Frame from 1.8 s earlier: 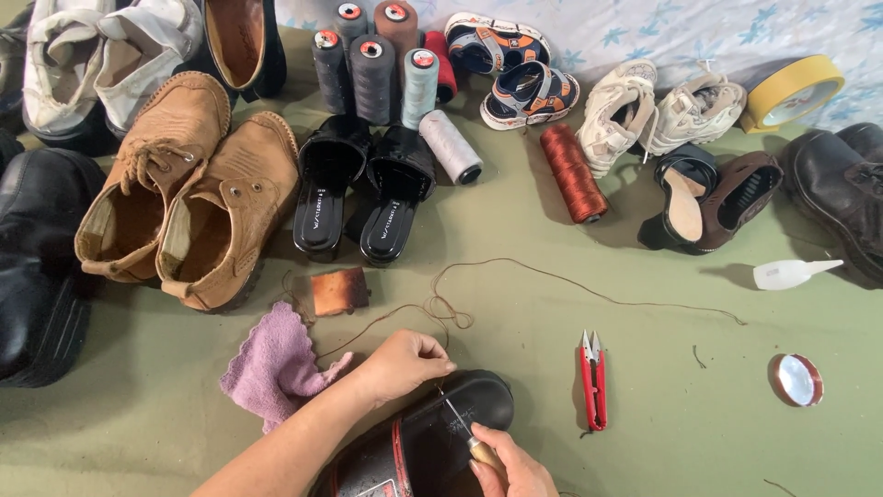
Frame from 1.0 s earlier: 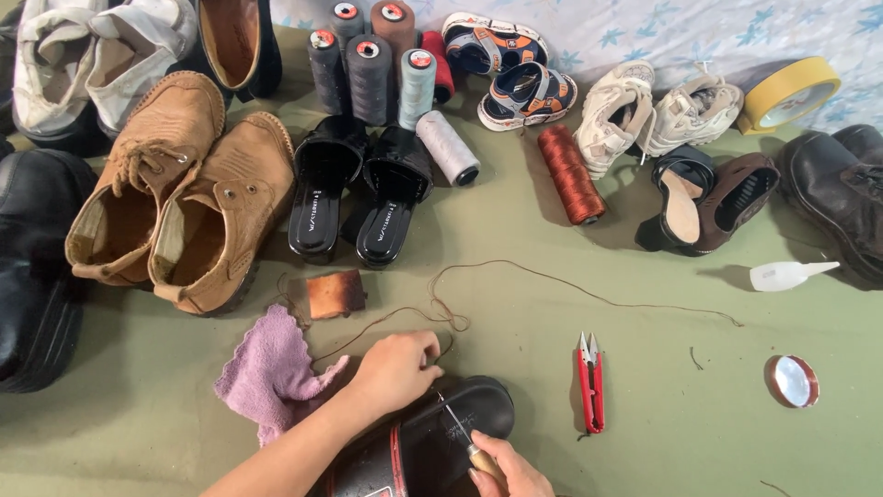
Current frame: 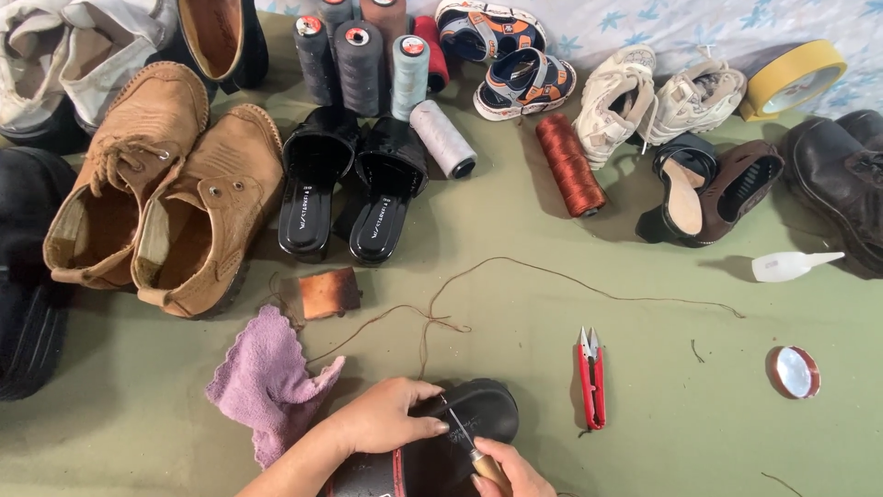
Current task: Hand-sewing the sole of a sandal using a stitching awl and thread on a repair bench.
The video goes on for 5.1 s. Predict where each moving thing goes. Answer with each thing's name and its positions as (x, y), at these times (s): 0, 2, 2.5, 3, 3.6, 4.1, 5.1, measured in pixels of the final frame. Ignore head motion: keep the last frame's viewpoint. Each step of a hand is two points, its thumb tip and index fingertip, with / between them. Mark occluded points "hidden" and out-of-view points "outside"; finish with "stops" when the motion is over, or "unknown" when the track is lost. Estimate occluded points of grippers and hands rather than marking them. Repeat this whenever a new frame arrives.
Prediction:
wooden-handled stitching awl: (480, 460) (511, 496) (502, 477) (490, 452) (520, 486) (514, 478) (632, 430)
black slide sandal with red-trimmed strap: (425, 454) (431, 465) (478, 430) (465, 425) (434, 475) (434, 475) (427, 468)
long brown sewing thread: (497, 257) (537, 280) (544, 278) (531, 279) (523, 285) stops
left hand: (443, 427)/(449, 421) (440, 431)/(443, 389) (452, 424)/(459, 416) (437, 425)/(442, 416) (460, 421)/(453, 430) (452, 436)/(460, 444) (407, 423)/(424, 434)
right hand: (476, 477)/(476, 443) outside/(510, 486) unknown

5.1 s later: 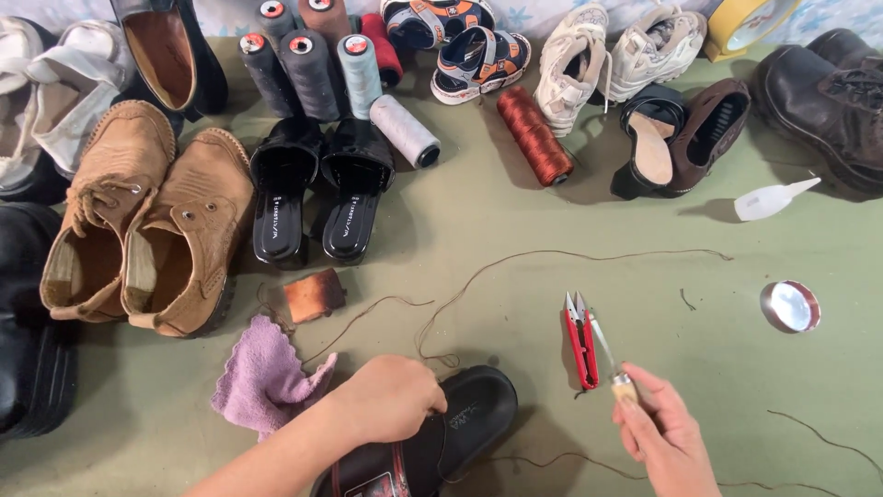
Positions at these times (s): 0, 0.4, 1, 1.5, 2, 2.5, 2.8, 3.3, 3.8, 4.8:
wooden-handled stitching awl: (621, 382) (638, 373) (629, 367) (606, 352) (609, 369) stops
long brown sewing thread: (497, 261) (501, 260) (496, 262) (493, 262) (485, 265) (479, 269) (479, 268) (481, 265) stops
left hand: (403, 405)/(420, 413) (433, 417)/(443, 419) (423, 401)/(428, 413) (441, 425)/(436, 388) (415, 417)/(429, 393) (423, 419)/(432, 393) (423, 419)/(428, 399) (430, 419)/(432, 393) (430, 420)/(431, 396) (452, 353)/(450, 368)
right hand: (629, 408)/(619, 372) (639, 389)/(638, 358) (622, 383)/(629, 355) (575, 384)/(581, 364) (442, 424)/(450, 419) (466, 411)/(463, 419) (441, 431)/(452, 421) (661, 456)/(622, 420) (778, 399)/(774, 373) (459, 420)/(466, 424)

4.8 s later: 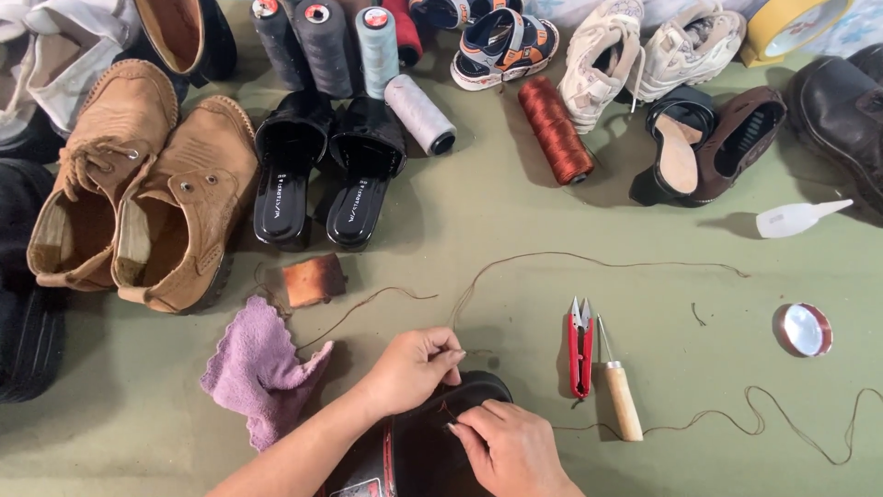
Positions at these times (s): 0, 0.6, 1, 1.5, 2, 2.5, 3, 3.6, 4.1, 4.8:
wooden-handled stitching awl: (618, 382) (618, 382) (618, 382) (618, 382) (618, 382) (618, 382) (618, 382) (622, 378) (627, 380) (480, 422)
long brown sewing thread: (497, 261) (478, 252) (476, 256) (476, 257) (478, 256) stops
left hand: (457, 354)/(454, 370) (439, 283)/(408, 298) (454, 382)/(441, 394) (451, 351)/(448, 368) (455, 341)/(452, 358) (451, 341)/(448, 358) (397, 319)/(401, 327) (374, 393)/(374, 378) (380, 407)/(383, 394) (420, 385)/(420, 369)
right hand: (459, 424)/(465, 428) (459, 425)/(465, 427) (470, 431)/(475, 433) (454, 446)/(461, 451) (442, 443)/(449, 445) (450, 437)/(461, 449) (566, 489)/(561, 484) (595, 373)/(609, 360) (615, 389)/(630, 364) (482, 436)/(472, 396)

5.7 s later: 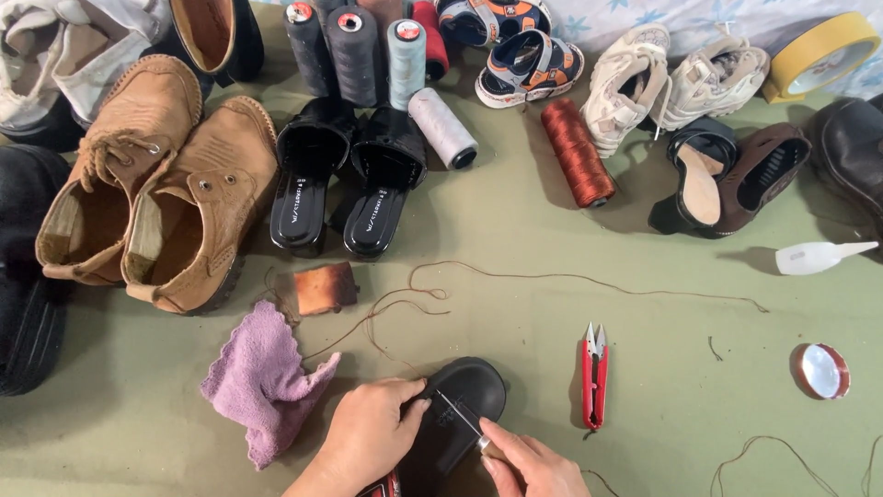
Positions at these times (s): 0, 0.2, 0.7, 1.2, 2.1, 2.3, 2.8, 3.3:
wooden-handled stitching awl: (487, 446) (487, 448) (483, 445) (471, 432) (463, 421) (458, 426) stops
black slide sandal with red-trimmed strap: (430, 442) (428, 439) (431, 433) (440, 419) (433, 426) (431, 430) (403, 438) (403, 438)
left hand: (422, 403)/(427, 385) (402, 415)/(424, 390) (408, 415)/(422, 386) (412, 412)/(415, 381) (415, 409)/(414, 380) (411, 410)/(413, 380) (415, 366)/(422, 368) (444, 365)/(441, 372)
right hand: (492, 459)/(486, 421) (493, 460)/(486, 421) (492, 459)/(481, 420) (489, 436)/(468, 409) (468, 419)/(452, 407) (466, 431)/(449, 409) (464, 442)/(452, 407) (467, 443)/(456, 409)

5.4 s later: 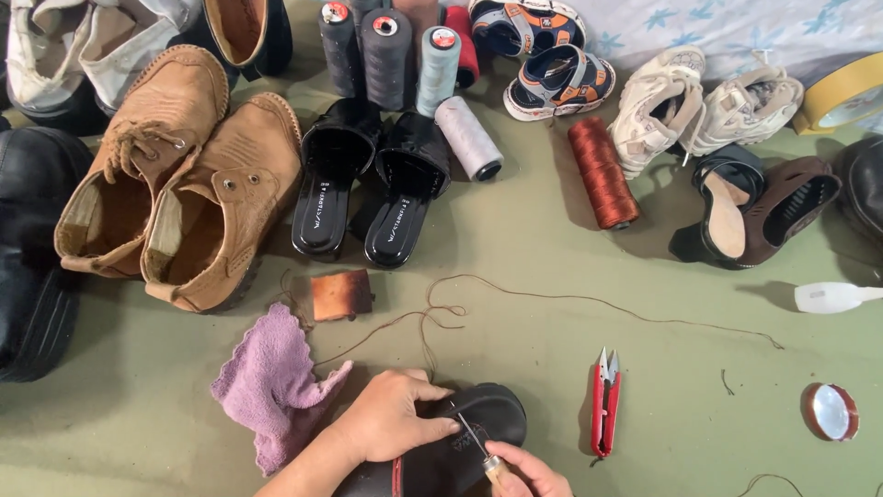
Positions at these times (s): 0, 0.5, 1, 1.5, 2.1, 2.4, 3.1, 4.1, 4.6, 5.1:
wooden-handled stitching awl: hidden hidden outside (580, 438) stops
black slide sandal with red-trimmed strap: (430, 460) (431, 459) (433, 462) (455, 444) (436, 489) stops
long brown sewing thread: (505, 290) (505, 290) (516, 305) (518, 304) (529, 311) (535, 312) (540, 312) (551, 337) (582, 358) (549, 325)
left hand: (457, 426)/(459, 406) (451, 421)/(442, 398) (443, 424)/(431, 384) (460, 454)/(432, 438) (453, 441)/(446, 447) (441, 420)/(430, 429) (446, 420)/(473, 430) outside outside (356, 389)/(366, 381)

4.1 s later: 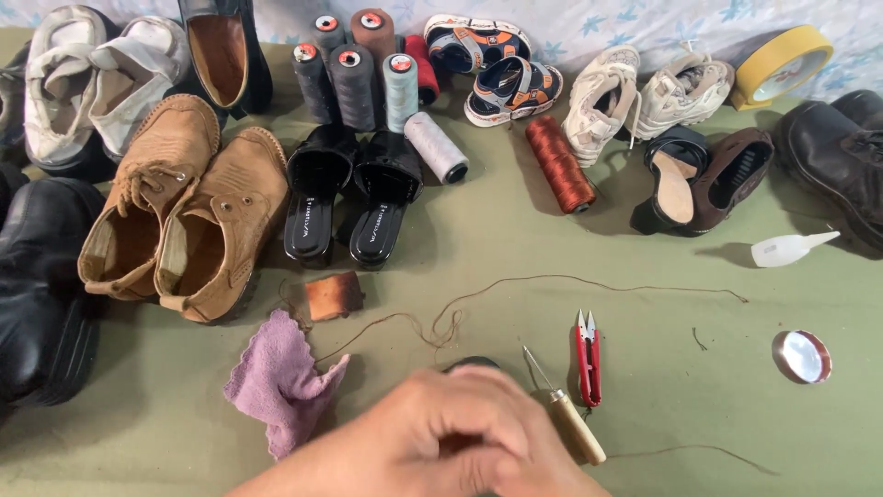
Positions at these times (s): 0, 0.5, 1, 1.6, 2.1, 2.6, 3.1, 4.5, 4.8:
black slide sandal with red-trimmed strap: (472, 363) (472, 363) (472, 363) (472, 363) (427, 416) (418, 421) (428, 438) stops
long brown sewing thread: (497, 282) (515, 287) (510, 288) (493, 282) (497, 273) (496, 271) (499, 273) stops
left hand: (523, 457)/(520, 464) (283, 440)/(309, 432) (345, 349)/(354, 342) (448, 372)/(445, 384) (447, 333)/(447, 348) (437, 315)/(421, 322) (456, 374)/(449, 380) (473, 349)/(476, 366) (495, 349)/(496, 369)
right hand: (468, 437)/(449, 395) (670, 495)/outside unknown

